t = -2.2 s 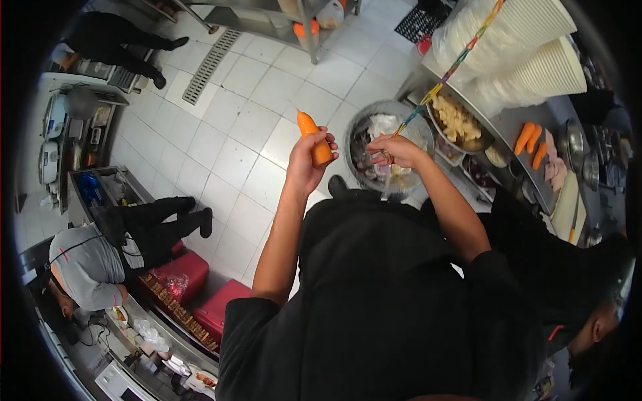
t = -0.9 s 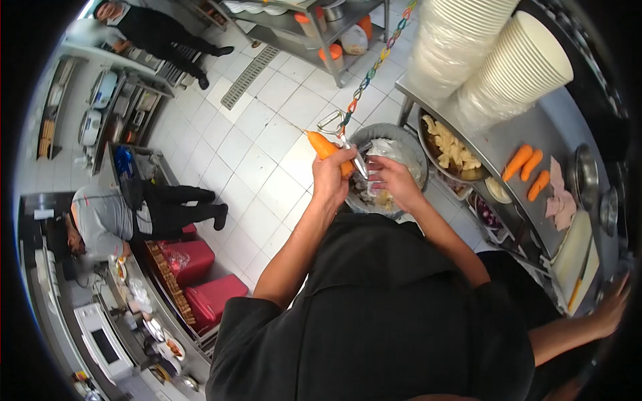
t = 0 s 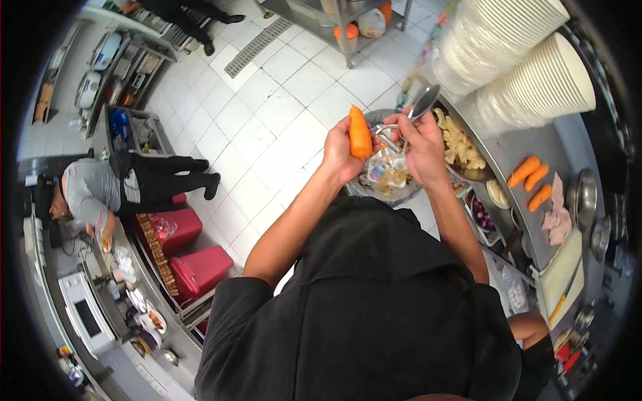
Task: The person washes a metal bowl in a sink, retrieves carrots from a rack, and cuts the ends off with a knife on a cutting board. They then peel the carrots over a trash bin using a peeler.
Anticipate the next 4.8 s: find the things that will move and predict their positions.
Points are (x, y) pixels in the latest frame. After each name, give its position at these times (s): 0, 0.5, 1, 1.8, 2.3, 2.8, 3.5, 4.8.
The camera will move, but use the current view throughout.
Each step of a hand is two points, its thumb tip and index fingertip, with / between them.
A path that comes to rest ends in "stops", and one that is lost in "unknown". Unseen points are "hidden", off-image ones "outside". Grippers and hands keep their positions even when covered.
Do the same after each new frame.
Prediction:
short thick carrot: (359, 133) (386, 136) (372, 138) (378, 141) (387, 139) (381, 136) (374, 138) (370, 142)
metal Y-peeler: (405, 119) (413, 127) (392, 127) (429, 108) (425, 130) (402, 127) (404, 115) (413, 113)
left hand: (349, 118)/(367, 123) (379, 123)/(392, 123) (366, 127)/(379, 124) (373, 124)/(387, 134) (381, 123)/(395, 127) (376, 123)/(390, 124) (367, 122)/(382, 126) (362, 125)/(378, 133)
right hand: (406, 116)/(404, 110) (417, 115)/(407, 121) (395, 116)/(388, 125) (426, 104)/(424, 107) (424, 123)/(419, 123) (404, 119)/(401, 121) (403, 108)/(400, 109) (408, 106)/(405, 108)

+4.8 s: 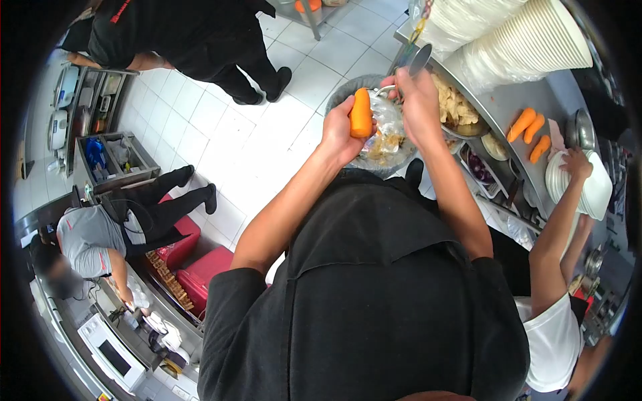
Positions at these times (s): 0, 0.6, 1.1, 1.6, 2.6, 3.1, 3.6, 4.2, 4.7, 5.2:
short thick carrot: (361, 113) (365, 103) (362, 127) (371, 104) (356, 120) (367, 100) (370, 126) (374, 100) (380, 112) (368, 109)
metal Y-peeler: (405, 76) (388, 84) (401, 70) (396, 88) (402, 71) (392, 88) (396, 72) (401, 86) (409, 75) (419, 68)
left hand: (350, 97)/(368, 102) (353, 89)/(370, 86) (356, 104)/(373, 116) (359, 89)/(378, 87) (347, 102)/(366, 111) (356, 87)/(373, 84) (361, 106)/(379, 113) (364, 82)/(383, 83) (371, 89)/(391, 96) (361, 89)/(377, 98)
right hand: (399, 69)/(396, 72) (384, 77)/(380, 80) (395, 73)/(399, 77) (393, 81)/(389, 82) (396, 71)/(400, 78) (387, 81)/(385, 83) (390, 69)/(391, 73) (397, 78)/(393, 77) (404, 70)/(402, 73) (412, 67)/(414, 70)

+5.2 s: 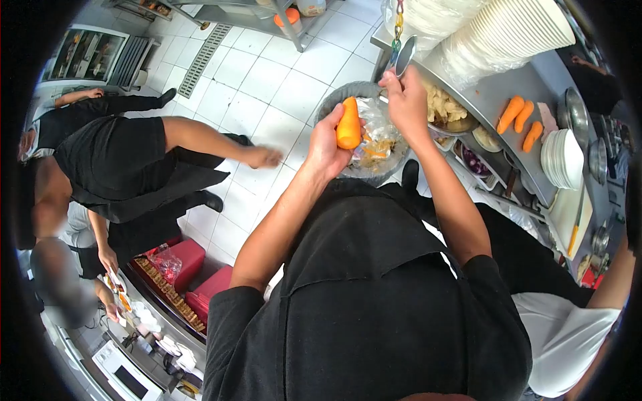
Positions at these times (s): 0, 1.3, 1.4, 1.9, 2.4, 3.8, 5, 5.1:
short thick carrot: (349, 123) (357, 113) (361, 111) (364, 119) (353, 116) (469, 124) (492, 88) (492, 88)
metal Y-peeler: (395, 74) (395, 86) (395, 90) (391, 79) (393, 85) (391, 77) (387, 98) (382, 101)
long tapered carrot: (511, 113) (511, 113) (511, 113) (511, 113) (511, 113) (511, 113) (534, 152) (533, 163)
left hand: (339, 104)/(357, 111) (347, 97)/(369, 99) (353, 92)/(374, 91) (357, 98)/(377, 101) (343, 96)/(362, 100) (469, 129)/(476, 110) (524, 153)/(541, 148) (526, 163)/(540, 144)
right hand: (388, 74)/(391, 77) (391, 79)/(389, 79) (391, 83)/(388, 82) (387, 75)/(385, 75) (390, 76)/(387, 77) (385, 88)/(395, 86) (386, 113)/(390, 102) (382, 109)/(387, 102)

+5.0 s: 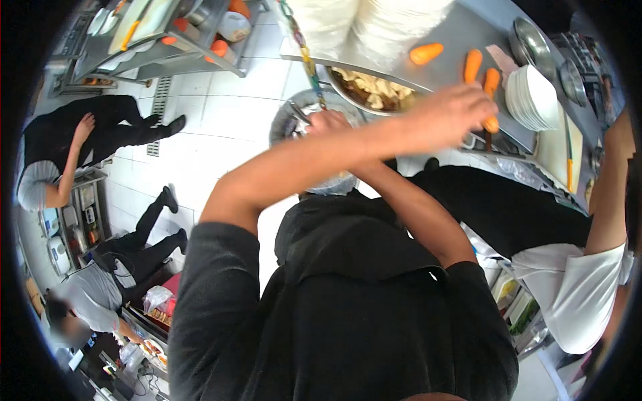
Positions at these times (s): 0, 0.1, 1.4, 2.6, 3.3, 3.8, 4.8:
metal Y-peeler: (306, 118) (304, 122) (292, 133) (298, 102) (278, 115) (298, 104) (283, 110)
long tapered carrot: (485, 116) (476, 144) (283, 141) (282, 135) (278, 155) (264, 174) (283, 173)
left hand: (471, 124)/(489, 112) (463, 150)/(476, 121) (270, 124)/(285, 117) (266, 121)/(282, 117) (259, 140)/(276, 134) (248, 159)/(268, 160) (263, 154)/(282, 150)
right hand: (310, 134)/(310, 121) (307, 130)/(310, 121) (286, 125)/(284, 124) (289, 100)/(288, 102) (270, 113)/(270, 115) (287, 104)/(290, 106) (274, 109)/(276, 112)

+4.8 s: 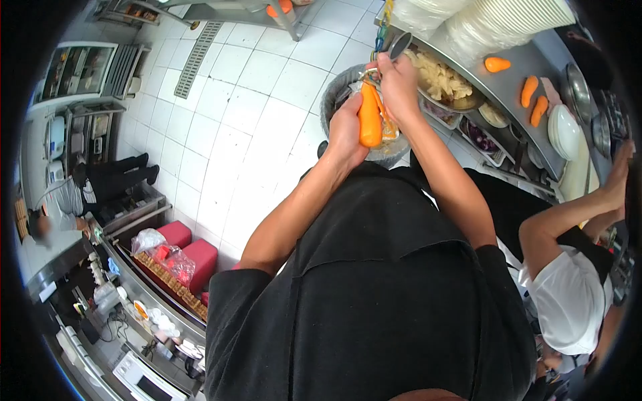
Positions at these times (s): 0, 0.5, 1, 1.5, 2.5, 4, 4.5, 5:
metal Y-peeler: (387, 59) (393, 68) (388, 80) (395, 61) (388, 74) (371, 71) (401, 58) (381, 72)
long tapered carrot: (369, 116) (353, 103) (362, 92) (357, 121) (366, 97) (350, 96) (349, 106) (355, 81)
left hand: (354, 92)/(374, 96) (342, 86)/(360, 91) (352, 74)/(369, 72) (350, 99)/(367, 111) (357, 80)/(376, 79) (339, 80)/(356, 80) (340, 86)/(362, 94) (345, 68)/(367, 66)
right hand: (380, 55)/(378, 59) (386, 61)/(384, 64) (386, 66)/(379, 67) (392, 57)/(391, 61) (386, 66)/(380, 68) (367, 63)/(364, 67) (395, 53)/(394, 57) (377, 65)/(374, 67)

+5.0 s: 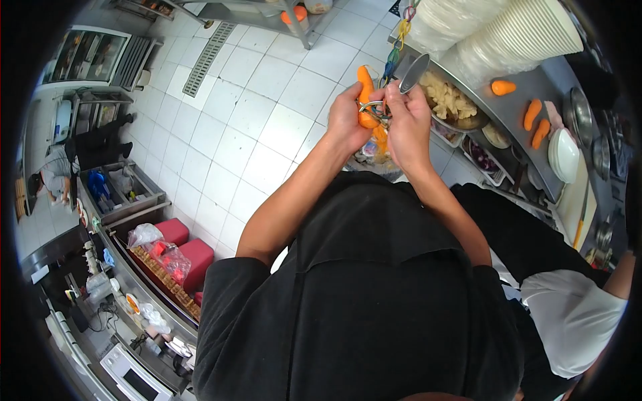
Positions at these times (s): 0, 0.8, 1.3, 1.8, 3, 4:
metal Y-peeler: (394, 93) (401, 71) (398, 90) (393, 98) (396, 99) (409, 78)
long tapered carrot: (367, 98) (369, 132) (366, 105) (368, 103) (370, 102) (360, 121)
left hand: (359, 84)/(379, 84) (360, 113)/(378, 124) (359, 88)/(377, 91) (360, 87)/(380, 87) (363, 87)/(383, 88) (352, 107)/(371, 113)
right hand: (391, 86)/(388, 88) (397, 67)/(396, 70) (395, 81)/(392, 83) (390, 90)/(386, 90) (393, 92)/(389, 90) (404, 74)/(402, 76)

